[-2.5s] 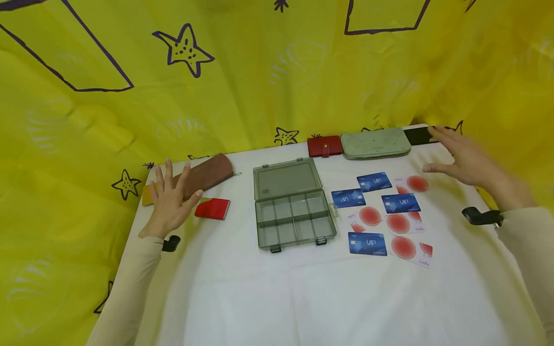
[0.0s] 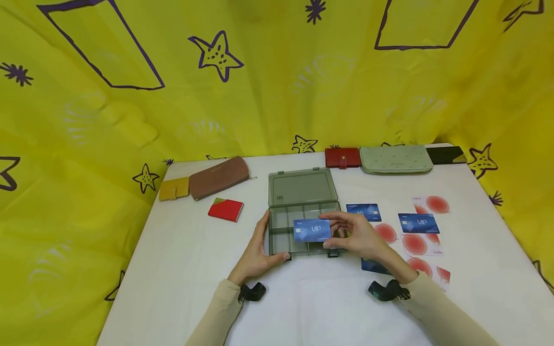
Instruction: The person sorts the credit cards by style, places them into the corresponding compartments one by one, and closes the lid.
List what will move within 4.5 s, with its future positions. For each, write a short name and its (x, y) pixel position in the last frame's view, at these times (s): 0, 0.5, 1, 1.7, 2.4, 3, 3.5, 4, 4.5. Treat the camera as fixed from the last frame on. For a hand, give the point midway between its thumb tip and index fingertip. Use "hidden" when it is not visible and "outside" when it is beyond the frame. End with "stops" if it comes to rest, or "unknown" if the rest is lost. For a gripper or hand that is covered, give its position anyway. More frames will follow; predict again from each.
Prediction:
blue VIP card: (312, 230) (295, 239) (290, 243) (290, 243) (290, 243) (290, 243) hidden hidden hidden
blue VIP card: (364, 211) (364, 211) (364, 211) (363, 212) (366, 196) (312, 220) (292, 241) stops
right hand: (326, 232) (308, 241) (342, 214) (372, 211) (378, 192) (326, 221) (304, 241) (338, 235) (389, 264)

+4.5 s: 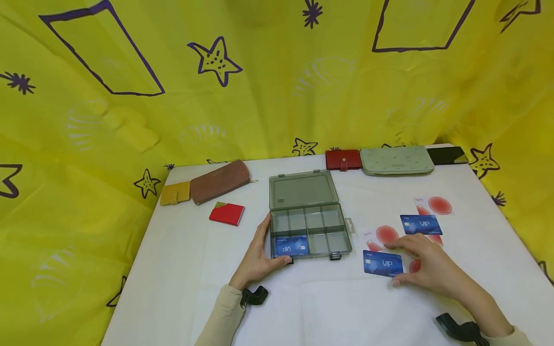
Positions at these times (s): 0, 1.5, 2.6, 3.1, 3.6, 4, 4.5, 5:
blue VIP card: (383, 263) (342, 219) (290, 246) stops
blue VIP card: (421, 224) (421, 224) (421, 224) (421, 224) (415, 224) (416, 224) (421, 225) (415, 207)
right hand: (391, 266) (357, 221) (350, 218) (427, 217) (430, 225) (432, 227) (436, 226) (431, 203)

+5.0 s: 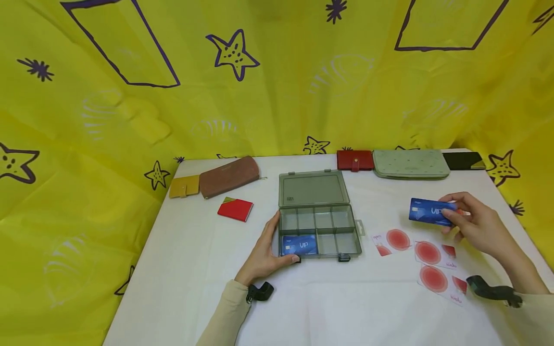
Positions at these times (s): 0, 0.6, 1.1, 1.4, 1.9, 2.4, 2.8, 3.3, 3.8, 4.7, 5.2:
blue VIP card: (432, 212) (348, 220) (302, 241) (299, 244) stops
white card with red circle: (392, 242) (392, 242) (392, 242) (392, 242) (392, 242) (394, 242) (398, 236) (398, 214) (350, 229) (336, 244) (336, 244)
right hand: (446, 208) (364, 223) (317, 243) (322, 236) (390, 230) (399, 236) (405, 233) (403, 209) (361, 233) (390, 230) (448, 214)

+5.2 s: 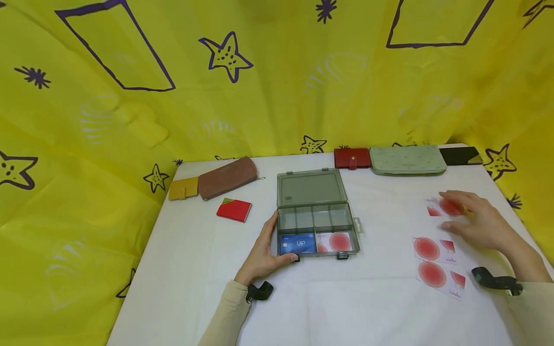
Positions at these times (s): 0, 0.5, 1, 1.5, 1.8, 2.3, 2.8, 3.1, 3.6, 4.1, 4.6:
white card with red circle: (444, 208) (443, 208) (443, 215) (435, 189) (393, 193) (343, 228) (334, 242) stops
white card with red circle: (435, 250) (435, 250) (435, 250) (435, 250) (435, 250) (435, 250) (435, 250) (435, 250) (435, 250) (433, 244) (429, 217)
right hand: (445, 209) (454, 206) (451, 215) (444, 187) (408, 192) (357, 229) (365, 227) (418, 226) (444, 245) (444, 245) (447, 220)

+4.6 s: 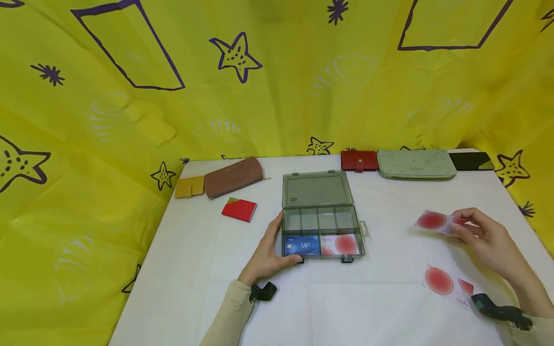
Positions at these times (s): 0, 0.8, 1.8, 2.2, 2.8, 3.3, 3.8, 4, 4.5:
white card with red circle: (439, 223) (359, 226) (337, 245) (337, 245) (337, 245) (337, 245) (337, 245) (337, 245) hidden
white card with red circle: (448, 284) (448, 284) (448, 284) (448, 284) (438, 264) (405, 230) (357, 236) (346, 240) (340, 245)
right hand: (456, 226) (376, 229) (430, 258) (464, 282) (452, 269) (418, 229) (370, 239) (359, 244) (363, 210)

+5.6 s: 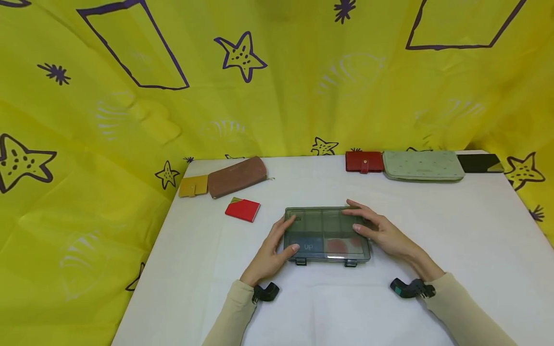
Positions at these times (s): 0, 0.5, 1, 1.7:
left hand: (300, 230) (303, 240) (301, 243) (307, 245)
right hand: (355, 220) (354, 239) (352, 243) (344, 246)

